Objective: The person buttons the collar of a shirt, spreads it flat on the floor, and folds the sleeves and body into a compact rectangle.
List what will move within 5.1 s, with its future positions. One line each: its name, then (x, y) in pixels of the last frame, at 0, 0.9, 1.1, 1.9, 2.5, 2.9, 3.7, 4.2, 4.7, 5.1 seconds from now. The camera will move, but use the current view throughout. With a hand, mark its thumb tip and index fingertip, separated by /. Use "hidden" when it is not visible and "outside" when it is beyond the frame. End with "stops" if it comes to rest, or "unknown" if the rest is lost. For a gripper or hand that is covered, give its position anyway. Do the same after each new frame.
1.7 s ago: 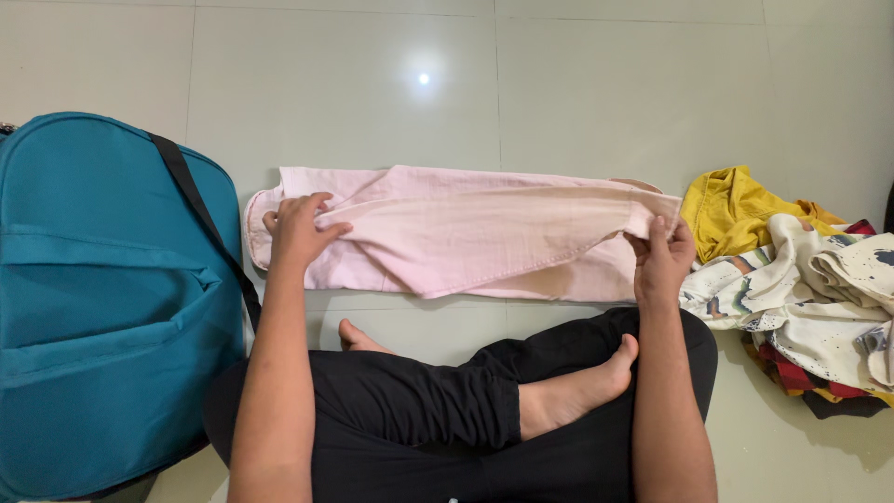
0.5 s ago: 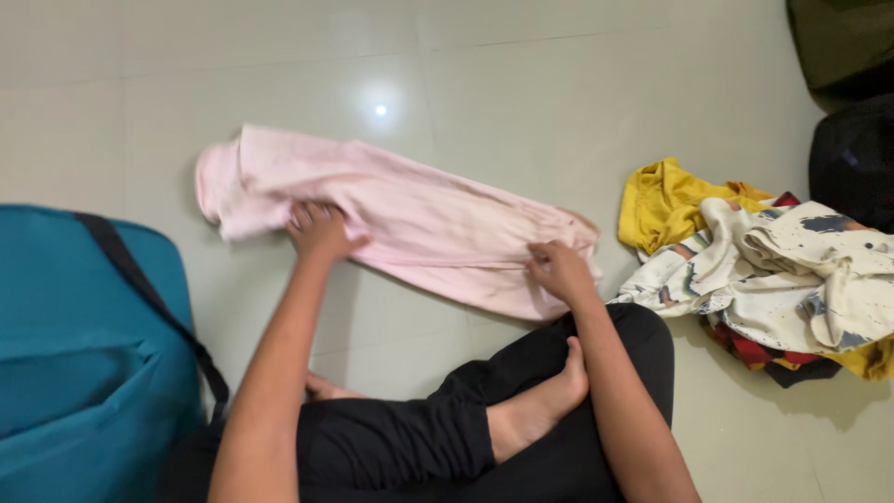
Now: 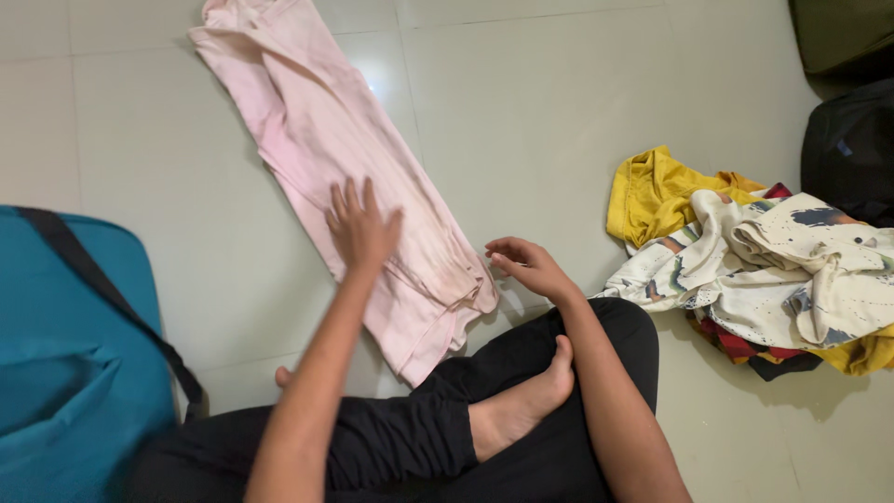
pink collared shirt: (349, 175) (356, 196) (359, 215) (370, 220) (366, 226) (364, 233) (401, 332) (383, 253) (388, 249) (384, 259)
left hand: (397, 210)/(367, 180) (400, 259)/(371, 221) (379, 277)/(340, 254) (381, 317)/(358, 311) (374, 321)/(371, 315) (383, 331)/(374, 322) (364, 450)/(342, 402) (311, 300)/(315, 289) (367, 333)/(334, 312) (359, 322)/(324, 302)
right hand: (497, 259)/(489, 247) (483, 307)/(468, 292) (486, 302)/(474, 296) (438, 296)/(466, 276) (447, 301)/(464, 286) (450, 318)/(458, 309) (498, 406)/(484, 403) (490, 258)/(467, 255) (456, 305)/(471, 273) (446, 284)/(465, 260)

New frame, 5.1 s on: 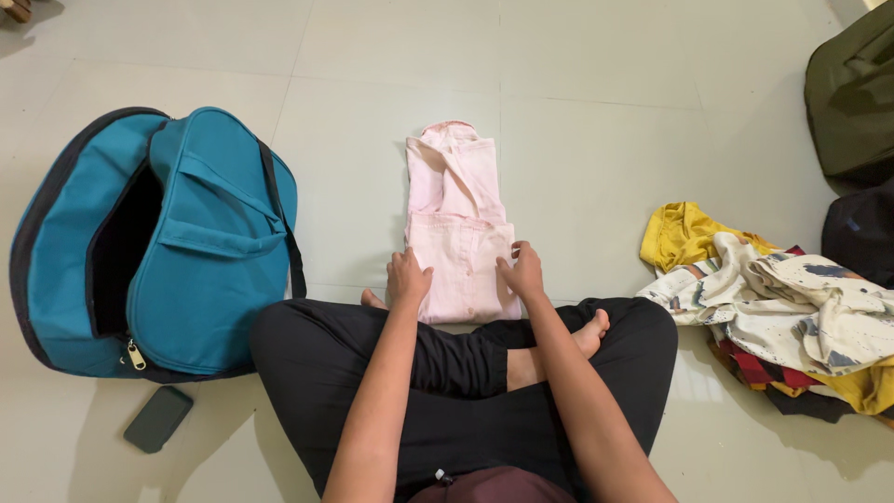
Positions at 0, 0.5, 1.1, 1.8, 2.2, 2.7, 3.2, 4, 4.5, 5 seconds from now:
pink collared shirt: (458, 231) (457, 230) (458, 230) (454, 228) (460, 235) (475, 274) (476, 265) (478, 273) (472, 274) (470, 263)
left hand: (431, 271)/(409, 251) (426, 258)/(407, 249) (420, 248)/(410, 247) (414, 257)/(395, 252) (431, 285)/(405, 255) (408, 285)/(432, 280) (438, 280)/(420, 285) (435, 270)/(429, 273) (431, 254)/(425, 254) (441, 271)/(427, 258)
right hand: (498, 262)/(515, 249) (500, 246)/(511, 240) (497, 241)/(504, 231) (494, 238)/(517, 231) (496, 292)/(522, 259) (547, 307)/(527, 295) (517, 291)/(526, 277) (510, 320)/(510, 302) (511, 279)/(515, 269) (511, 261)/(516, 252)

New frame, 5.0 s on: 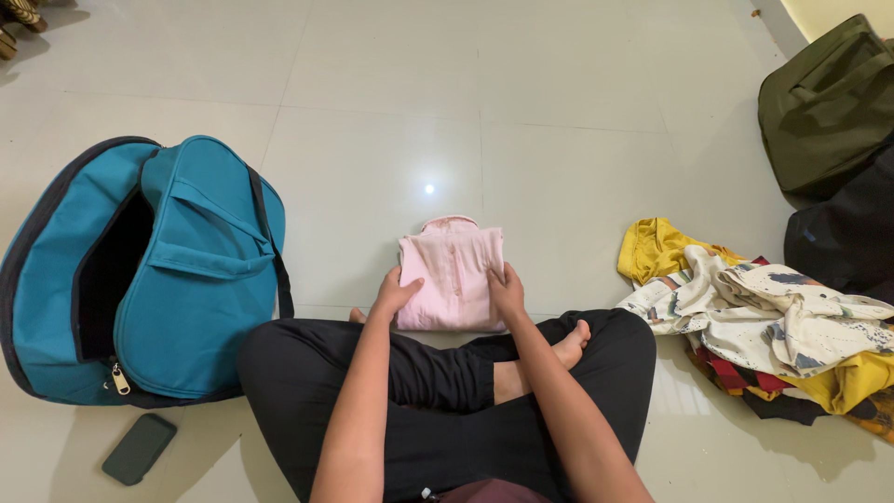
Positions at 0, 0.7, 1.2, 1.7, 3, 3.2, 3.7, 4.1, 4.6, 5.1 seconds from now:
left hand: (423, 285)/(410, 273) (411, 287)/(399, 287) (424, 293)/(415, 274) (464, 314)/(451, 277) (424, 291)/(404, 262) (452, 304)/(433, 268) (445, 351)/(431, 280) (454, 352)/(444, 276) (443, 351)/(433, 281) (460, 343)/(457, 281)
right hand: (490, 273)/(496, 265) (494, 279)/(508, 267) (476, 280)/(485, 254) (459, 295)/(464, 267) (480, 282)/(499, 262) (464, 280)/(473, 254) (461, 295)/(478, 267) (473, 282)/(486, 255) (464, 295)/(481, 267) (457, 289)/(467, 260)

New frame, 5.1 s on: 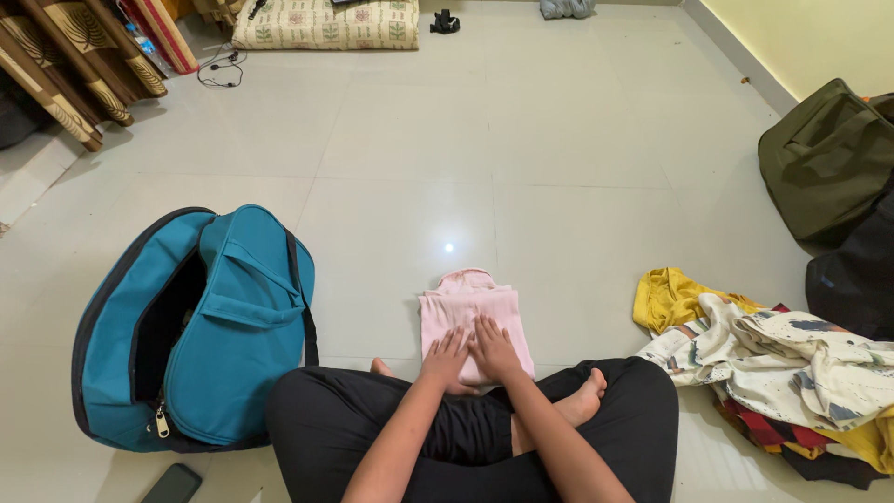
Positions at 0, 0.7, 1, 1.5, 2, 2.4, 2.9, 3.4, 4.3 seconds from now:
left hand: (477, 396)/(471, 333) (467, 349)/(446, 317) (463, 342)/(451, 307) (442, 313)/(429, 296) (433, 294)/(428, 287) (432, 295)/(429, 290) (431, 291)/(426, 291) (468, 308)/(460, 284) (476, 368)/(465, 326)
right hand: (471, 340)/(479, 311) (489, 325)/(504, 302) (468, 324)/(473, 301) (487, 295)/(486, 286) (490, 283)/(494, 279) (482, 293)/(488, 284) (486, 284)/(490, 285) (464, 291)/(467, 278) (471, 340)/(472, 315)

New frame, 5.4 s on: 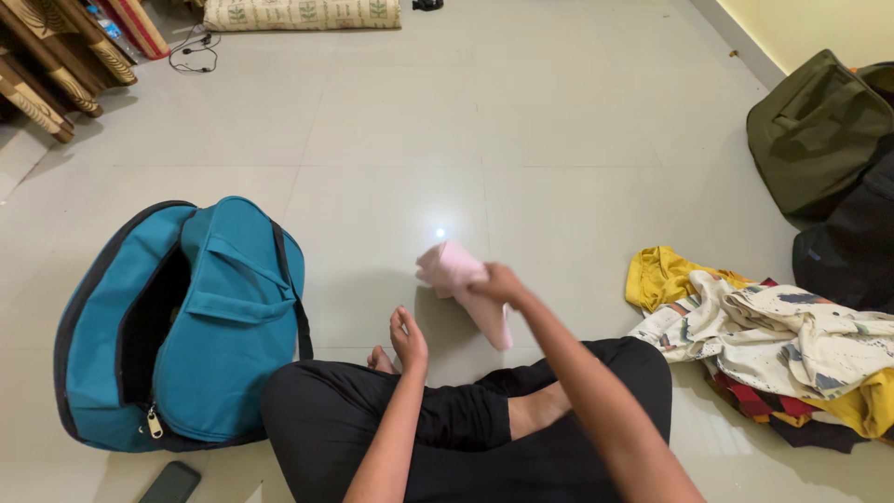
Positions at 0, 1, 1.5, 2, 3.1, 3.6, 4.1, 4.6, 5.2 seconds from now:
pink collared shirt: (465, 286) (471, 309) (471, 302) (465, 279) (473, 277) (477, 272) (479, 275) (478, 278) (470, 273)
left hand: (408, 310)/(404, 306) (442, 331)/(425, 331) (443, 314)/(421, 308) (443, 278)/(420, 273) (441, 275)/(437, 276) (441, 265)/(435, 270) (444, 276)/(437, 277) (453, 295)/(438, 299) (443, 308)/(424, 306)
right hand: (470, 287)/(480, 269) (502, 317)/(507, 315) (506, 291)/(511, 282) (499, 268)/(504, 258) (516, 264)/(512, 272) (514, 258)/(521, 265) (518, 262)/(524, 263) (509, 287)/(526, 275) (503, 285)/(514, 280)

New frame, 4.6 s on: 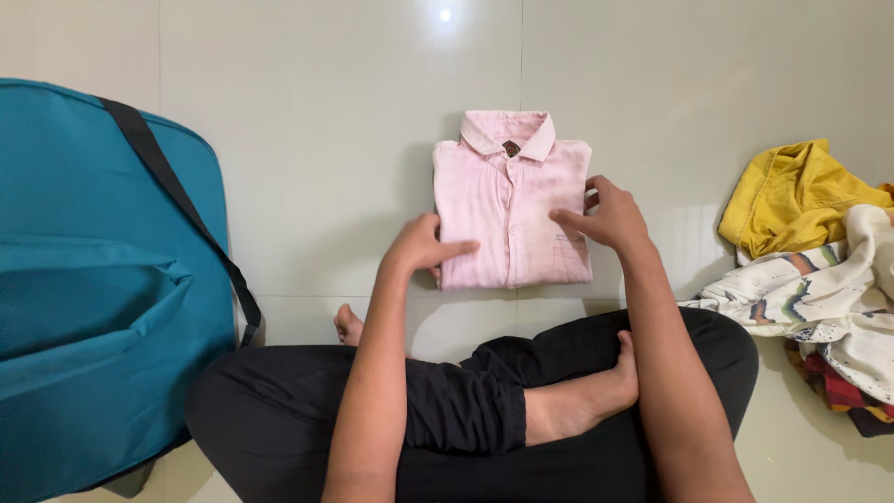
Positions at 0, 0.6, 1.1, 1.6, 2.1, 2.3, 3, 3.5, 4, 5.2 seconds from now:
pink collared shirt: (511, 207) (497, 196) (497, 200) (492, 208) (486, 214) (489, 215) (489, 214) (490, 216) (498, 230) (498, 230)
left hand: (467, 230)/(444, 228) (450, 244)/(421, 236) (437, 259)/(416, 251) (431, 269)/(421, 252) (492, 211)/(460, 180) (503, 211)/(484, 196) (484, 200)/(477, 199) (499, 224)/(498, 201) (484, 282)/(479, 246) (476, 447)/(468, 432)
right hand: (558, 213)/(589, 189) (549, 214)/(567, 197) (546, 225)/(563, 216) (539, 238)/(558, 226) (537, 245)/(547, 234) (537, 246)/(548, 235) (539, 245)/(551, 237) (540, 237)/(554, 225) (572, 256)/(568, 250) (636, 450)/(661, 429)

